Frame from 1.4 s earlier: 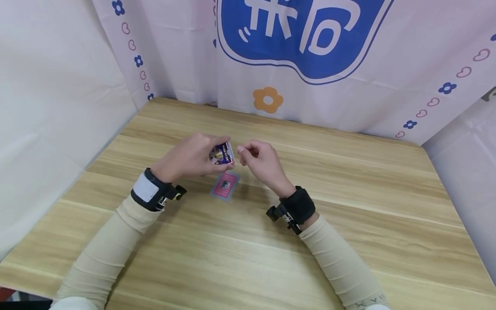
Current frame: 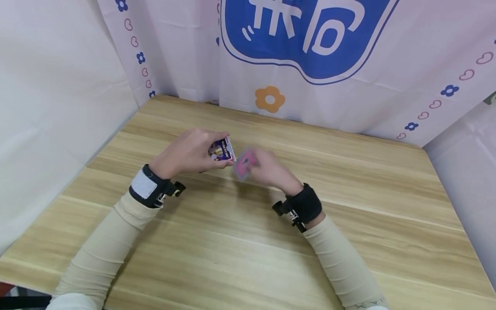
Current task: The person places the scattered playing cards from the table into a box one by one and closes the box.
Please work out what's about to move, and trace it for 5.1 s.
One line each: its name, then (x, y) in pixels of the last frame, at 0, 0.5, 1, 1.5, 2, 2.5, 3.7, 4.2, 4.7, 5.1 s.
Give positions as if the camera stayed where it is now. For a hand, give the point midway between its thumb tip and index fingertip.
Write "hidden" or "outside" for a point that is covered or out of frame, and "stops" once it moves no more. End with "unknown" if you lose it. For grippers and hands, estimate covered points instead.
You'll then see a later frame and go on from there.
purple playing card box: (220, 151) (224, 156) (223, 156) (224, 155) (223, 149) (224, 148) (246, 140) (246, 139) (247, 147) (244, 146)
pink-backed playing card: (246, 164) (252, 148) (249, 146) (248, 146) (239, 142) hidden hidden hidden hidden hidden
left hand: (224, 151) (229, 157) (230, 157) (231, 156) (229, 149) (228, 150) (230, 129) (232, 128) (238, 134) (234, 131)
right hand: (239, 163) (245, 143) (242, 141) (239, 142) (239, 141) (231, 148) (256, 128) (254, 120) (251, 128) (248, 127)

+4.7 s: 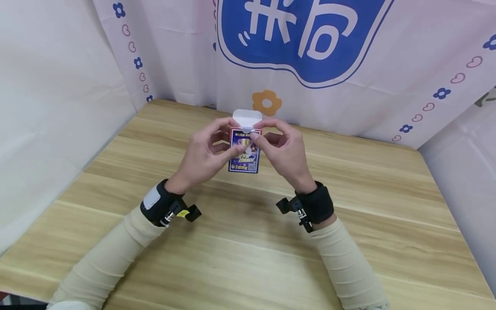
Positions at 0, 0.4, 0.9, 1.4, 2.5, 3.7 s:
left hand: (234, 138) (231, 134) (243, 151) stops

